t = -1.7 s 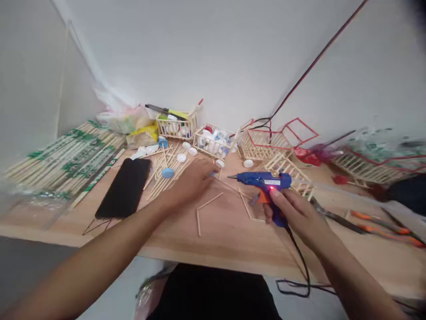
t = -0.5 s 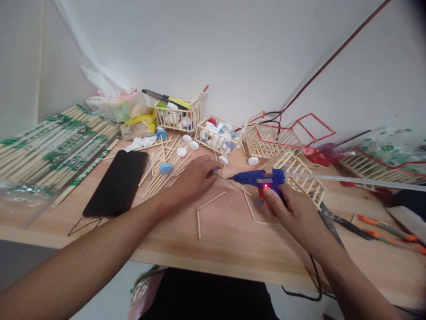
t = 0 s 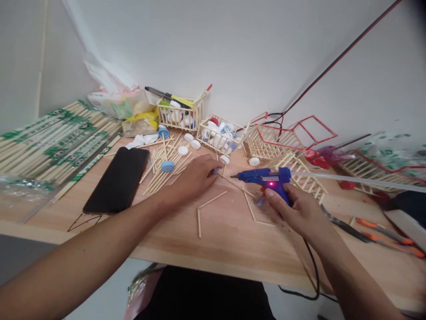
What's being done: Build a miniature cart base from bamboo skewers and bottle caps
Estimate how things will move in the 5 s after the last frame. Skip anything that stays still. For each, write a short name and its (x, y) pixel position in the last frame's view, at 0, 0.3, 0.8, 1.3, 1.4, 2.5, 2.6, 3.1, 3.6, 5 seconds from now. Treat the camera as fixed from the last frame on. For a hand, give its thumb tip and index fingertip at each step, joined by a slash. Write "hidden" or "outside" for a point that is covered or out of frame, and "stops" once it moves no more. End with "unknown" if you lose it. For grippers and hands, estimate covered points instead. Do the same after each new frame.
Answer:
blue hot glue gun: (267, 180) (265, 181) (264, 180) (264, 179) (265, 179) (279, 178) (277, 180) (263, 184) stops
left hand: (214, 174)/(225, 168) (214, 174)/(225, 168) (215, 174)/(224, 168) (218, 176)/(224, 169) (218, 176)/(224, 169) (219, 176)/(226, 175) (220, 176)/(224, 177) (220, 175)/(222, 180) stops
right hand: (266, 191)/(274, 201) (265, 193)/(274, 203) (264, 193)/(272, 203) (263, 191)/(270, 199) (264, 192)/(270, 198) (278, 191)/(284, 203) (277, 193)/(283, 205) (265, 196)/(270, 205) (262, 194)/(265, 198) (261, 193)/(266, 199)

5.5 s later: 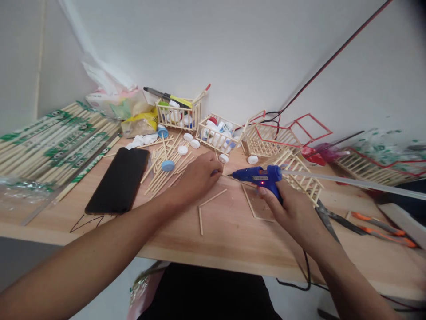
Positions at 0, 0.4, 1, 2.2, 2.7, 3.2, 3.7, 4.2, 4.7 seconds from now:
blue hot glue gun: (260, 178) (259, 179) (259, 179) (257, 178) (256, 181) (255, 178) (256, 179) (255, 178) (279, 171)
right hand: (260, 188)/(264, 191) (260, 189)/(264, 194) (259, 190)/(262, 191) (257, 188)/(260, 186) (257, 192)/(258, 189) (256, 189)/(259, 188) (257, 190)/(259, 189) (256, 189)/(258, 185) (278, 182)/(272, 194)

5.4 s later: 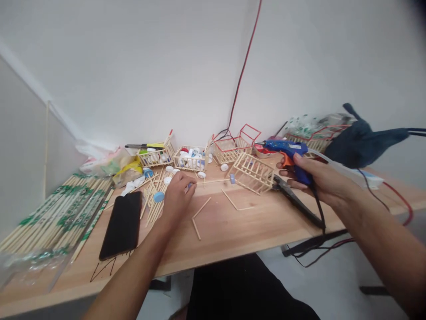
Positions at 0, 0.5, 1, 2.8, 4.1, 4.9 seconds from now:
blue hot glue gun: (289, 149) hidden hidden (317, 168) stops
skewer axle with blue bottle cap wheels: (213, 181) (216, 183) (214, 184) (221, 188) (217, 182) (217, 182)
angled two-piece bamboo strut: (195, 216) (195, 216) (195, 216) (195, 216) (202, 208) (206, 198)
left hand: (194, 185)/(197, 185) (196, 185)/(199, 186) (197, 185)/(198, 185) (201, 187)/(203, 188) (202, 209)/(202, 211) (213, 199)/(205, 205)

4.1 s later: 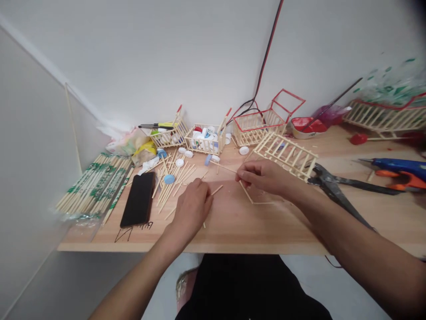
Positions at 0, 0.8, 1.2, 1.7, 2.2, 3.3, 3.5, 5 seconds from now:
angled two-piece bamboo strut: (210, 196) (213, 187) (217, 185) (217, 183) (217, 183) (218, 184) (218, 184) (217, 188)
left hand: (209, 196)/(209, 199) (219, 190)/(210, 195) (224, 187)/(214, 191) (224, 185)/(214, 191) (225, 185)/(213, 191) (228, 187)/(216, 189) (226, 183)/(219, 189) (223, 178)/(221, 186)

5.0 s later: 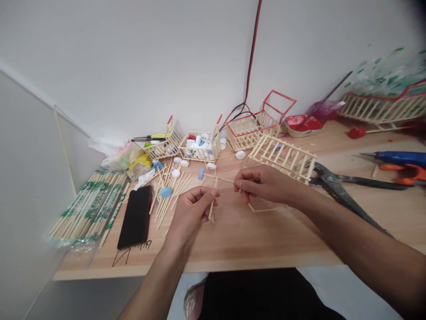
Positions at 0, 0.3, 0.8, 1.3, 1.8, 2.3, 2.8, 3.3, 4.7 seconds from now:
skewer axle with blue bottle cap wheels: (224, 180) (223, 179) (224, 179) (224, 180) (224, 180) (223, 182) (223, 183) (223, 183) (220, 192)
angled two-piece bamboo strut: (212, 203) (213, 203) (213, 203) (211, 204) (212, 204) (210, 206) (210, 207) (210, 207) (206, 217)
left hand: (218, 190)/(218, 197) (218, 187)/(218, 197) (221, 186)/(218, 197) (219, 186)/(217, 197) (219, 187)/(216, 198) (218, 188)/(214, 200) (217, 190)/(214, 200) (217, 189)/(215, 199) (214, 199)/(211, 208)
right hand: (236, 186)/(237, 194) (236, 186)/(237, 194) (237, 185)/(238, 194) (237, 187)/(238, 195) (237, 187)/(238, 195) (237, 188)/(237, 197) (236, 189)/(237, 197) (237, 190)/(237, 197) (232, 197)/(234, 204)

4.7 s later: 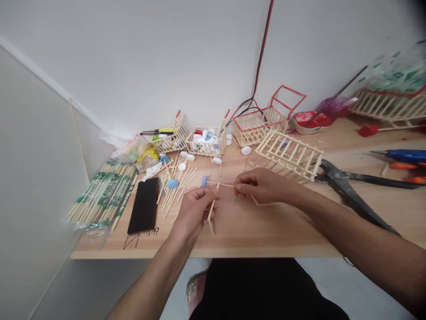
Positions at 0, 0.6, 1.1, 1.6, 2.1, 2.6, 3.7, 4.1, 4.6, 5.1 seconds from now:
skewer axle with blue bottle cap wheels: (225, 185) (223, 188) (225, 184) (230, 175) stops
angled two-piece bamboo strut: (212, 207) (210, 210) (211, 205) (217, 196) stops
left hand: (220, 190)/(216, 199) (218, 194)/(214, 202) (220, 189)/(214, 199) (225, 181)/(221, 189) stops
right hand: (237, 189)/(239, 197) (234, 192)/(236, 200) (236, 187)/(237, 195) (241, 178)/(242, 188) (242, 176)/(243, 186) (241, 176)/(242, 186) (240, 176)/(241, 185) (240, 176)/(242, 185) (240, 175)/(241, 185) (238, 172)/(240, 185)

